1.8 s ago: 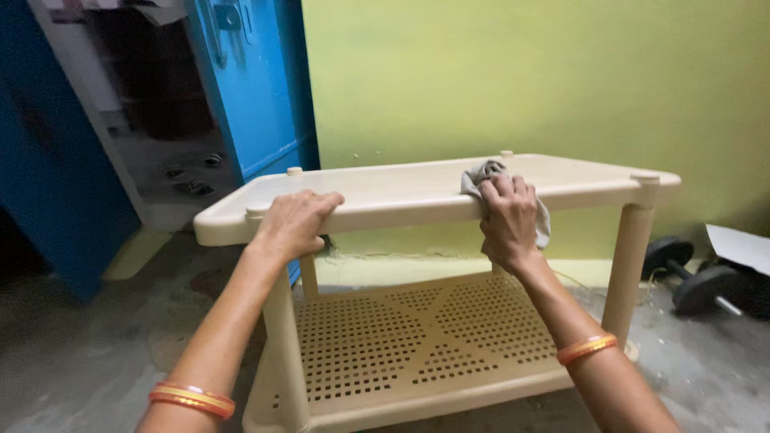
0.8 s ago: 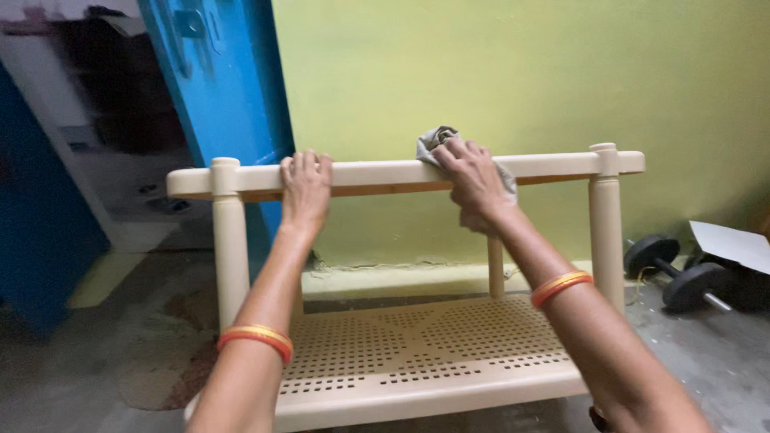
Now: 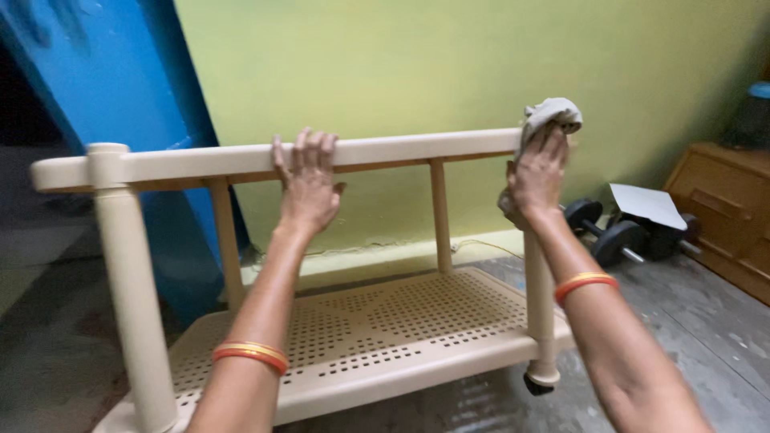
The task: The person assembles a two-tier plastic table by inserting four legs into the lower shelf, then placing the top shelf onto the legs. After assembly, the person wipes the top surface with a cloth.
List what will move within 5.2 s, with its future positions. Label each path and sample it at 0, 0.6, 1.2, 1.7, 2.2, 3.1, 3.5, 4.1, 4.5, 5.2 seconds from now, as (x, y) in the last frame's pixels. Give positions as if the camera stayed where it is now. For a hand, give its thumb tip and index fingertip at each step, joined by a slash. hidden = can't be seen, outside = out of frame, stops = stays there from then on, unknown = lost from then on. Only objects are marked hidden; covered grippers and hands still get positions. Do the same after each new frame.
beige two-tier plastic table: (337, 156) (364, 158) (340, 197) (363, 191) (405, 188) (390, 184) (391, 184) (399, 185) stops
grey cloth: (541, 132) (555, 251) (587, 265) outside stops
beige plastic table leg: (539, 277) (539, 277) (539, 277) (539, 277) (596, 302) (550, 319) (542, 321) (538, 329) (529, 328) (531, 325)
left hand: (341, 185)/(329, 134) (318, 195)/(329, 143) (326, 244)/(348, 220) (329, 241)/(350, 229) (500, 250)/(517, 220) (505, 254)/(522, 222) (502, 240)/(515, 220) (504, 215)/(504, 211) stops
right hand: (514, 159)/(547, 118) (525, 238)/(570, 231) (562, 262)/(616, 239) (534, 304)/(552, 276) (528, 294)/(531, 276) (590, 152)/(605, 174) (566, 275)/(569, 265) (522, 273)/(527, 281) (519, 259)/(526, 264) (526, 267)/(530, 270)

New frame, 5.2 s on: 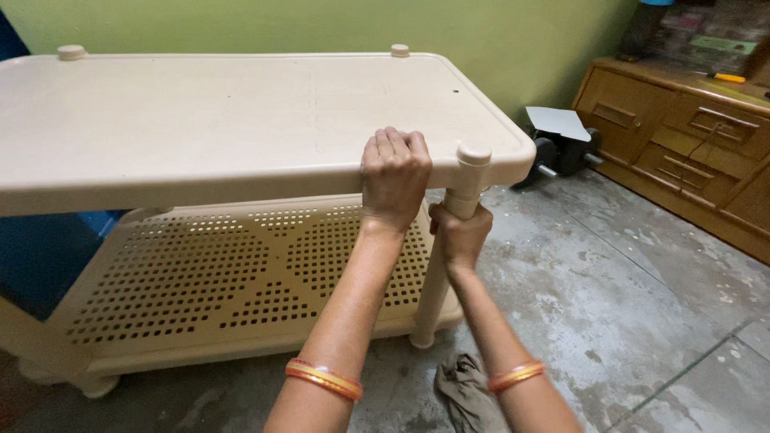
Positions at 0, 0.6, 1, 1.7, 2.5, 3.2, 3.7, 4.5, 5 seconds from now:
beige two-tier plastic table: (253, 120) (254, 117) (253, 118) (257, 114) (255, 115) (254, 113) (253, 122) (180, 134) (182, 136)
beige plastic table leg: (438, 271) (442, 266) (434, 270) (441, 262) (438, 264) (440, 261) (463, 261) (309, 311) outside
beige plastic table leg: (30, 337) (30, 337) (30, 337) (30, 337) (30, 337) (30, 337) (30, 337) (87, 381) (104, 376)
left hand: (400, 140)/(397, 140) (406, 148)/(398, 137) (403, 144)/(399, 137) (402, 140)/(397, 139) (400, 140)/(394, 138) (398, 144)/(395, 140) (308, 226)/(327, 172) (85, 335)/(100, 292) (120, 288)/(120, 285)
right hand: (433, 204)/(438, 208) (442, 214)/(436, 202) (436, 191)/(443, 192) (433, 197)/(439, 192) (426, 207)/(436, 201) (420, 255)/(425, 242) (454, 221)/(487, 203) (257, 213)/(190, 149) (244, 191)/(185, 163)

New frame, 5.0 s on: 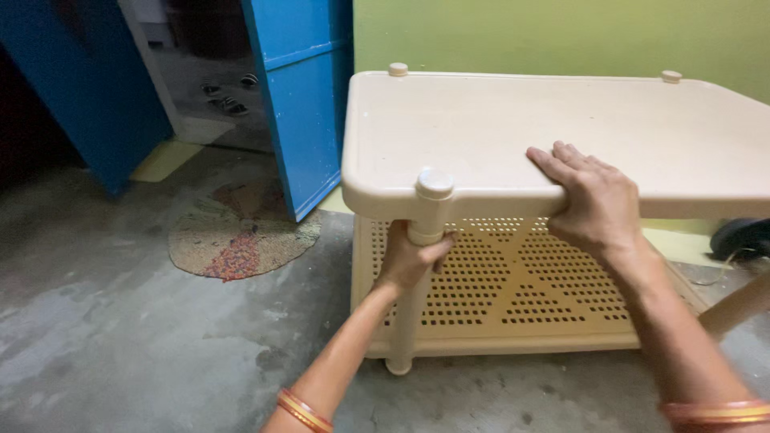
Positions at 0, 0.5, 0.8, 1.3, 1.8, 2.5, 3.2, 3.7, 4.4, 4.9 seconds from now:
beige two-tier plastic table: (553, 135) (561, 141) (570, 131) (555, 140) (559, 133) stops
beige plastic table leg: (411, 295) (412, 297) (426, 283) (425, 296) (426, 294) (428, 291) (429, 291) (433, 291) (444, 310) (447, 309)
left hand: (455, 236)/(448, 233) (466, 245)/(448, 231) (465, 236)/(448, 223) (467, 274)/(461, 254) (465, 274)/(458, 251) (458, 269)/(455, 249) (463, 262)/(459, 242) (450, 263)/(470, 249) (484, 245)/(472, 242) (482, 270)/(491, 254)
right hand: (561, 192)/(530, 155) (513, 224)/(500, 155) (529, 174)/(513, 163) (537, 206)/(510, 172) (527, 204)/(504, 165) (528, 202)/(502, 164) (536, 200)/(505, 162) (538, 199)/(509, 162) (540, 192)/(530, 162) (539, 193)/(530, 163)

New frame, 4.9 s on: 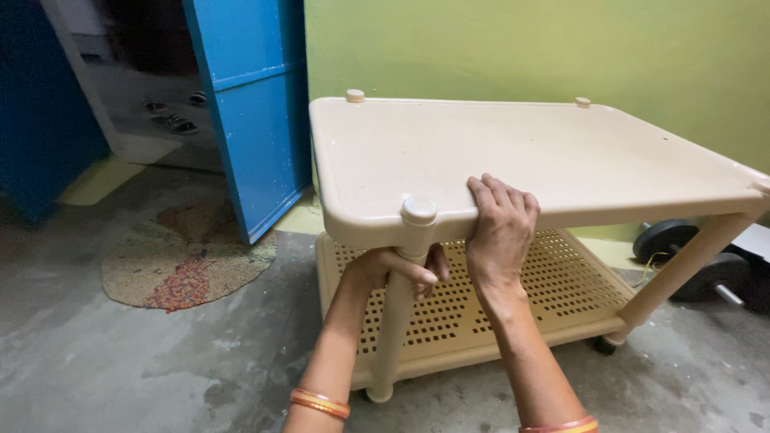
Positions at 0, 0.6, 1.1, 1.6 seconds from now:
left hand: (428, 277)/(437, 262) (449, 246)/(435, 236) (440, 276)/(402, 248) (456, 279)/(432, 248)
right hand: (482, 205)/(472, 178) (487, 203)/(478, 179) (483, 205)/(498, 177) (476, 231)/(480, 196)

